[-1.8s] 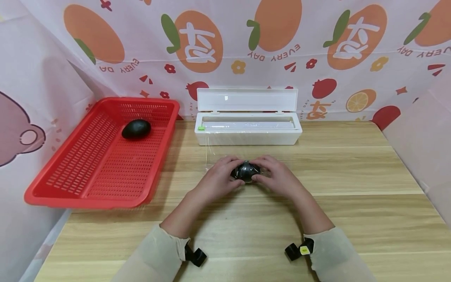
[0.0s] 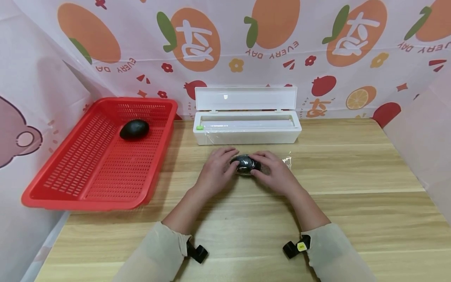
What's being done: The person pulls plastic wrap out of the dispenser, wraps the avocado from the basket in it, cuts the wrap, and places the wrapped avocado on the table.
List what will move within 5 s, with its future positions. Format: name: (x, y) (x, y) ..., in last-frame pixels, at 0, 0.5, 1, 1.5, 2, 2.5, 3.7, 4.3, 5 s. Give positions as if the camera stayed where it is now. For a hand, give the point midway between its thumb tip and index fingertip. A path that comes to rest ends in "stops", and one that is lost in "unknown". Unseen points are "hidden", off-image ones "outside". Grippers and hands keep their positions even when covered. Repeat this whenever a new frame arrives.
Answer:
dark avocado: (245, 164) (246, 163) (245, 163) (244, 161) (246, 162) (245, 160) (246, 156) (247, 154) (246, 151)
left hand: (228, 158) (232, 162) (232, 163) (225, 157) (230, 158) (232, 161) (231, 154) (233, 153) (231, 149)
right hand: (238, 164) (251, 153) (249, 157) (240, 161) (239, 161) (240, 159) (243, 152) (245, 149) (238, 153)

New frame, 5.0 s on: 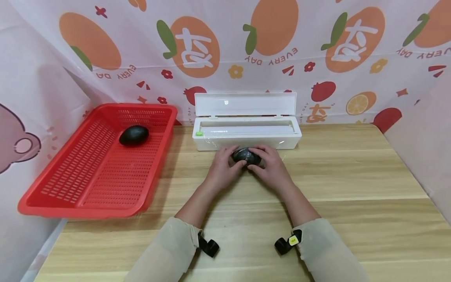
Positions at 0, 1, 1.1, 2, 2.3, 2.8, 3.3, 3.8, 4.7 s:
dark avocado: (246, 157) (247, 154) (247, 154) (244, 153) (246, 152) (244, 151) (243, 152) (247, 152) (239, 150)
left hand: (230, 154) (231, 154) (232, 153) (222, 150) (227, 152) (231, 152) (225, 149) (219, 149) (192, 132)
right hand: (237, 158) (249, 155) (250, 155) (237, 154) stops

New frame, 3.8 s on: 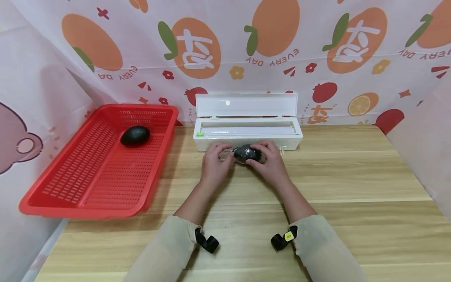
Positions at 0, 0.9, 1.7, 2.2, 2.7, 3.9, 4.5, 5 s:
dark avocado: (247, 154) (246, 154) (238, 153) stops
clear plastic wrap sheet: (244, 151) (239, 153) (216, 156) (212, 157) stops
left hand: (219, 150) (193, 133) stops
right hand: (237, 155) (238, 154) (219, 145) (183, 136) (182, 136) (193, 136) stops

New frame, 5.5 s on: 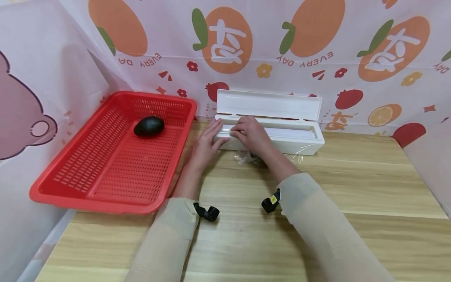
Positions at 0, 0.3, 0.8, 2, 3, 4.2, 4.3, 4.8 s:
clear plastic wrap sheet: (246, 158) (246, 158) (246, 158) (246, 158) (246, 158) (272, 161) stops
left hand: (213, 129) (215, 129) (214, 129) (214, 129) (215, 129) (232, 139) (242, 144) (257, 161)
right hand: (219, 133) (229, 134) (248, 135) (308, 139) (277, 141) (260, 159) (259, 161) (257, 161)

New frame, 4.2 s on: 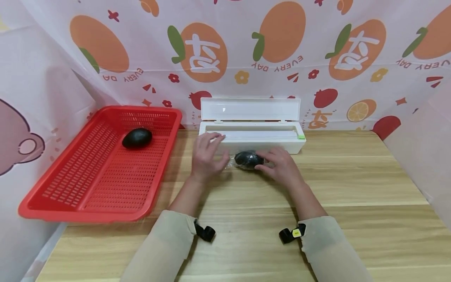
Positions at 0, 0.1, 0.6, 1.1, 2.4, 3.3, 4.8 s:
left hand: (214, 143) (224, 147) (241, 163) (240, 159) (240, 157) (237, 154) (236, 164)

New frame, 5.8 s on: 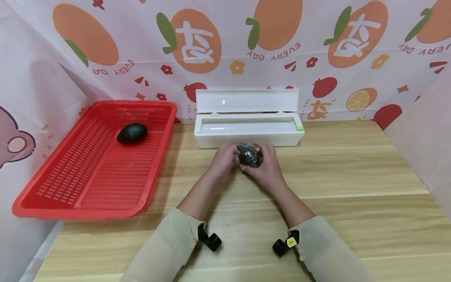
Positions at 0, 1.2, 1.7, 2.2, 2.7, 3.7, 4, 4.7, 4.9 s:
dark avocado: (249, 157) (252, 163) (252, 157) (250, 159) (250, 157) (250, 158) (250, 160) (254, 160) (255, 163)
clear plastic wrap sheet: (248, 156) (251, 162) (252, 155) (250, 157) (251, 156) (252, 156) (251, 159) (254, 158) (255, 162)
left hand: (230, 149) (231, 139) (237, 147) (235, 148) (238, 148) (242, 159) (242, 156) (240, 150) (237, 148)
right hand: (236, 157) (238, 151) (241, 149) (240, 150) (242, 146) (241, 149) (239, 148) (245, 147) (246, 150)

